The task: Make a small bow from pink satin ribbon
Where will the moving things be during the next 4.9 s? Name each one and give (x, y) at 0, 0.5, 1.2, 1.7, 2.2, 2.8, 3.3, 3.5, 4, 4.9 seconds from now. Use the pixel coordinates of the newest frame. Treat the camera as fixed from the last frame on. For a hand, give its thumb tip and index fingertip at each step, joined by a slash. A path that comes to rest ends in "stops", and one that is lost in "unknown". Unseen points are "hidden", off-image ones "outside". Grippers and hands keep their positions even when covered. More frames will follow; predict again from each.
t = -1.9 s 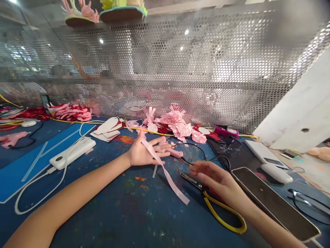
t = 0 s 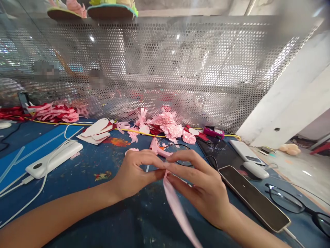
pink satin ribbon strip: (167, 175) (168, 164) (170, 169) (173, 168) (170, 167) (167, 172) stops
left hand: (167, 170)/(169, 173) (168, 164)/(170, 165) (169, 158)/(164, 172) (167, 178)/(171, 176) (163, 171)/(168, 170) (165, 167)/(166, 178) (157, 166)/(163, 173) (159, 168)/(164, 173) (161, 168)/(166, 173) (160, 167)/(164, 173)
right hand: (171, 174)/(163, 168) (171, 169)/(174, 173) (171, 169)/(167, 181) (174, 166)/(172, 173) (168, 170)/(168, 177) (173, 170)/(172, 177) (176, 174)/(175, 173) (174, 175)/(169, 175) (174, 175)/(168, 174) (174, 175)/(169, 177)

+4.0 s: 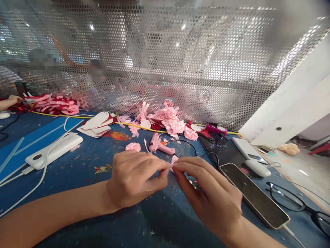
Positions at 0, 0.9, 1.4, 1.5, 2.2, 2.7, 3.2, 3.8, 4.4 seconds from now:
left hand: (165, 164)/(171, 169) (164, 163)/(168, 168) (166, 163)/(169, 170) (167, 163)/(169, 170) (170, 165)/(169, 164) (170, 168)/(170, 167) (166, 167)/(170, 176) stops

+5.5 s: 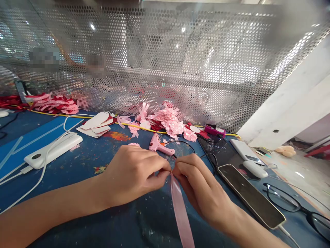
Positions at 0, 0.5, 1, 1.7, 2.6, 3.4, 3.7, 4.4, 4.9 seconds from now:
pink satin ribbon strip: (173, 176) (166, 164) (171, 169) (172, 165) (170, 172) (171, 163) (171, 168) (172, 161) (170, 159)
left hand: (166, 167)/(167, 170) (165, 161)/(168, 165) (166, 167)/(171, 169) (168, 164)/(171, 162) (168, 162)/(168, 170) (168, 162)/(171, 161) (166, 161)/(167, 162) (170, 159)/(171, 161) (165, 152)/(168, 155)
right hand: (180, 174)/(172, 176) (181, 173)/(178, 168) (178, 172)/(174, 169) (176, 168)/(173, 170) (179, 167)/(175, 173) (176, 167)/(170, 163) (176, 167)/(170, 165) (174, 162)/(171, 157) (176, 166)/(172, 166)

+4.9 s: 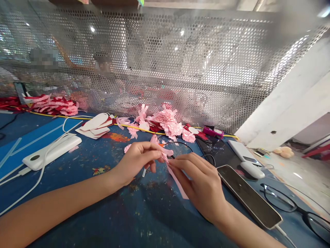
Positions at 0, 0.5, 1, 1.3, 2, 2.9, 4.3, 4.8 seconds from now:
pink satin ribbon strip: (167, 160) (170, 160) (167, 153) (165, 152) (152, 144) (165, 182) (169, 171) (168, 168)
left hand: (163, 153)/(165, 155) (169, 157)/(163, 165) (160, 144)/(161, 147) (162, 148)/(164, 152) (158, 146)/(156, 147) (172, 180)/(181, 183) (171, 169)/(169, 174) (169, 165)/(167, 169)
right hand: (173, 166)/(169, 166) (173, 154)/(174, 162) (175, 156)/(167, 149) (171, 158)/(167, 152) (157, 168)/(142, 188) (170, 158)/(164, 160) (166, 163)/(167, 166) (164, 166)/(169, 166)

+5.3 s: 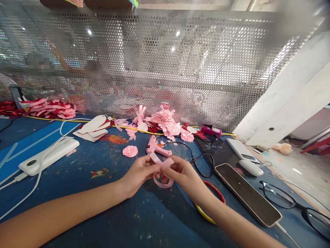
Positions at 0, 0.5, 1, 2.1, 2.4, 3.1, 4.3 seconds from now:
pink satin ribbon strip: (163, 169) (161, 165) (163, 167) (159, 165) (161, 170) (162, 169) (160, 163)
left hand: (164, 164)/(163, 163) (162, 160)/(161, 162) (165, 164)/(165, 163) (161, 159)/(160, 163) (164, 165)/(163, 166) (164, 162)/(163, 163) (156, 157)/(156, 158)
right hand: (160, 164)/(162, 168) (161, 167)/(163, 167) (166, 167)/(168, 173) (161, 166)/(158, 154) (162, 163)/(164, 167) (166, 158)/(167, 160) (165, 170)/(160, 167)

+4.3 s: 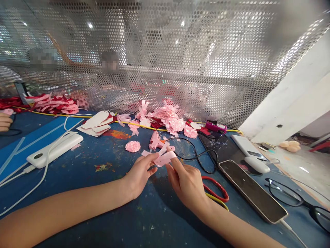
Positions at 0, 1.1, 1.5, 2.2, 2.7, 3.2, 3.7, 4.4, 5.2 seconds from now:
pink satin ribbon strip: (163, 158) (166, 161) (166, 160) (162, 163) (162, 163) (160, 172) (167, 168) (168, 169) (170, 171)
left hand: (159, 152)/(159, 153) (167, 159)/(161, 162) (168, 159)/(160, 159) (167, 165)/(168, 156) (167, 164)/(161, 161) (171, 175)/(164, 166) (170, 176)/(167, 167) (171, 171)/(171, 164) (172, 177)/(176, 174)
right hand: (168, 166)/(163, 162) (167, 158)/(166, 160) (168, 158)/(173, 162) (167, 158)/(169, 159) (168, 156)/(169, 159) (165, 164)/(161, 163) (171, 155)/(171, 154) (174, 154)/(174, 153) (188, 144)/(190, 141)

